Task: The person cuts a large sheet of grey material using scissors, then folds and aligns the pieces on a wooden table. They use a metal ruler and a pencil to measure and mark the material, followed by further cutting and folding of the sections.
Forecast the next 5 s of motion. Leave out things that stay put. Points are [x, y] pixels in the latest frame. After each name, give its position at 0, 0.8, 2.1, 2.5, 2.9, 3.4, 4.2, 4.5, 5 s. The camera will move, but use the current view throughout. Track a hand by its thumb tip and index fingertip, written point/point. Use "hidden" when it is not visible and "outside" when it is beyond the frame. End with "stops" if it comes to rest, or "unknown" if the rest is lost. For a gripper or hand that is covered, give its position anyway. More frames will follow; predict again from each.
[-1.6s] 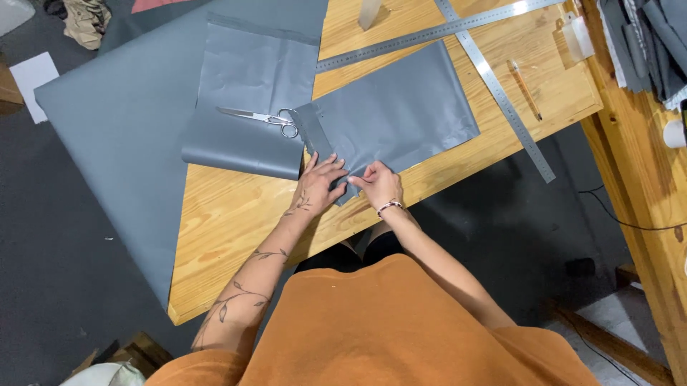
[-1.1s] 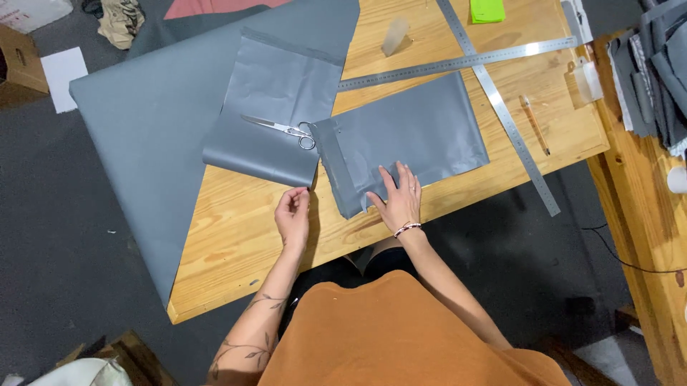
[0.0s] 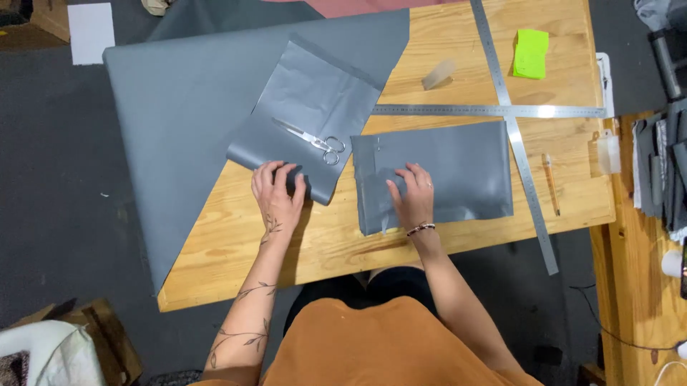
silver scissors: [316, 142] [320, 143] [371, 130] stops
left hand: [299, 176]/[294, 168] [305, 120]/[305, 100] [339, 132]/[307, 95] [340, 135]/[309, 96] [339, 136]/[310, 96] [339, 136]/[309, 95] [325, 91]/[299, 70] [325, 88]/[299, 71] [349, 90]/[308, 55]
right hand: [389, 182]/[397, 172] [317, 152]/[313, 134] [373, 108]/[366, 94] [372, 111]/[366, 95] [389, 122]/[386, 108] [387, 118]/[387, 104] [360, 121]/[358, 104] [361, 122]/[358, 104] [367, 124]/[366, 113]

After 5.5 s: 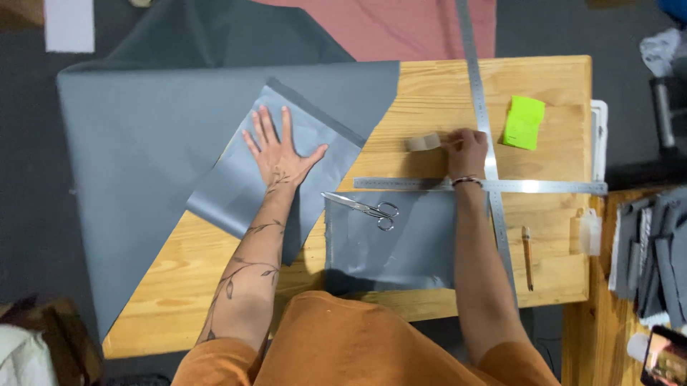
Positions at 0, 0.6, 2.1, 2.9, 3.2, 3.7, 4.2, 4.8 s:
left hand: [326, 148]/[284, 106] [323, 146]/[284, 108] [309, 143]/[281, 109] [310, 141]/[283, 110] [310, 144]/[283, 110] [294, 138]/[271, 103] [282, 135]/[272, 106] [288, 139]/[275, 107]
right hand: [445, 144]/[453, 138] [446, 149]/[456, 139] [296, 117]/[296, 116] [315, 126]/[318, 124] [296, 115]/[297, 113] [300, 116]/[299, 113] [299, 115]/[297, 114] [294, 113]/[293, 113]

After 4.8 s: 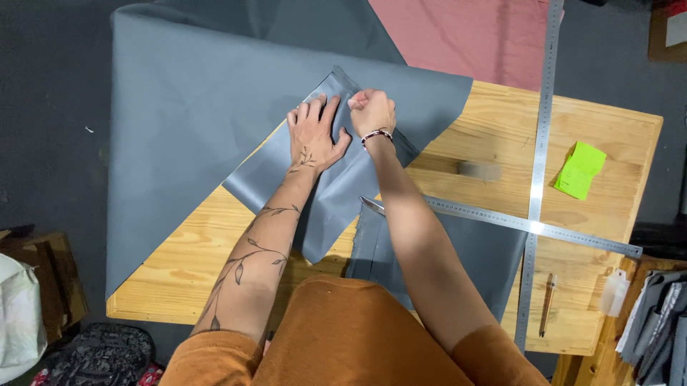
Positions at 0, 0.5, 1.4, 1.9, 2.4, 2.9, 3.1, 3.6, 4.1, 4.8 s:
left hand: [342, 132]/[339, 96] [343, 131]/[343, 99] [386, 164]/[359, 101] [381, 159]/[391, 143] [388, 164]/[406, 150] [388, 165]/[404, 152] [387, 165]/[404, 152] [385, 168]/[401, 146] [386, 167]/[395, 144] [396, 176]/[404, 151]
right hand: [352, 105]/[351, 105] [348, 104]/[353, 99] [504, 186]/[515, 181] [479, 178]/[487, 175] [475, 205]/[476, 205] [402, 153]/[403, 151] [403, 158]/[403, 154] [405, 155]/[402, 153] [403, 151]/[402, 152] [406, 159]/[415, 159]

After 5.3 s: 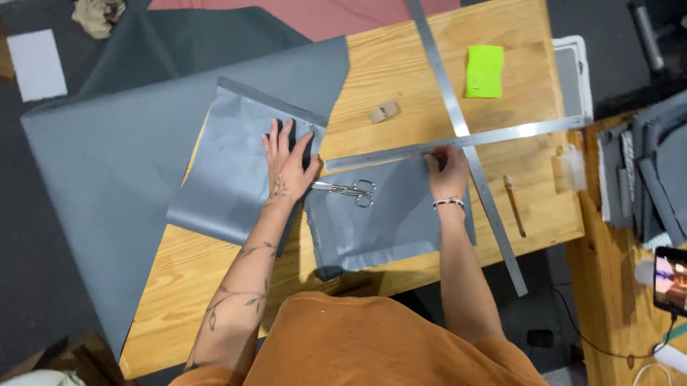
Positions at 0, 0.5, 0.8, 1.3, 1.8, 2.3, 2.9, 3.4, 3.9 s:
shorter steel ruler: [453, 144] [450, 143] [455, 141] [422, 151] [256, 244] [237, 249] stops
loosely folded shiny grey fabric piece: [251, 163] [251, 163] [250, 169] [245, 173] [241, 172] [235, 183] [243, 180] stops
left hand: [315, 156]/[312, 135] [319, 185]/[315, 166] [272, 204]/[265, 189] [273, 227]/[258, 207] [238, 233]/[246, 226] [226, 253]/[241, 237] [235, 247]/[246, 230] [234, 255]/[245, 230] [234, 262]/[245, 232]
right hand: [427, 157]/[434, 155] [462, 145]/[464, 133] [464, 144]/[465, 132] [433, 173]/[436, 164] [256, 242]/[263, 236] [232, 260]/[237, 259] [227, 291]/[233, 293] [221, 293]/[232, 298] [220, 293]/[233, 295]

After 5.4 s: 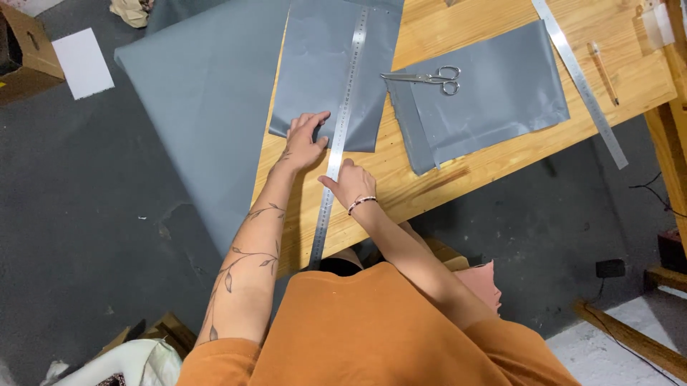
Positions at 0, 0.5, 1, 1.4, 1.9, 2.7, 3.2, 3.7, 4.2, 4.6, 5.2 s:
shorter steel ruler: [339, 137] [353, 136] [409, 106] [418, 91] [420, 75] stops
left hand: [326, 140]/[328, 115] [328, 135]/[329, 115] [334, 137]/[334, 112] [344, 131]/[328, 99] [346, 92]/[333, 89] [344, 21]/[334, 28] [343, 21]/[334, 29] [344, 25]/[335, 11] [344, 30]/[329, 4] [345, 31]/[330, 3] [357, 33]/outside
right hand: [320, 178]/[344, 175] [344, 165]/[358, 146] [405, 140]/[416, 121] [408, 119]/[428, 100] [399, 67]/[401, 54] [389, 16]/[384, 4] [399, 17]/[396, 7] [406, 9]/[401, 12] [323, 4]/outside [334, 10]/outside outside

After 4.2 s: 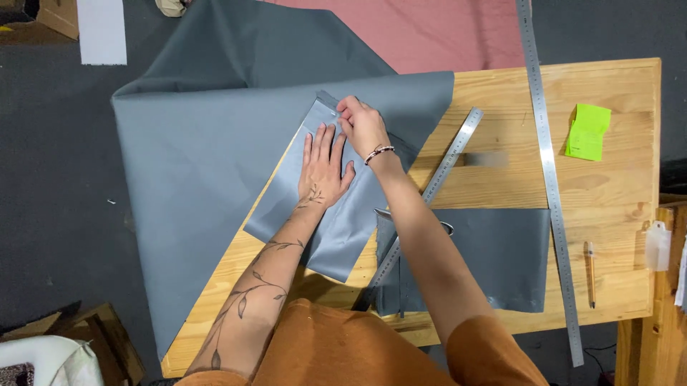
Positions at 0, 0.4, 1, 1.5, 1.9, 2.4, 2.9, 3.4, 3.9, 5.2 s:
left hand: [352, 161]/[345, 133] [353, 162]/[346, 132] [363, 170]/[355, 132] [365, 169]/[355, 130] [365, 168]/[356, 129] [367, 167]/[356, 127] [375, 178]/[359, 128] [376, 173]/[367, 128] [368, 162]/[369, 130] [368, 163]/[354, 125]
right hand: [341, 122]/[339, 111] [352, 126]/[346, 112] [401, 92]/[395, 89] [401, 93]/[395, 93] [400, 92]/[395, 93] [400, 93]/[395, 92] [390, 141]/[387, 141] [376, 170]/[377, 170] [389, 170]/[388, 172] [311, 245]/[311, 246]

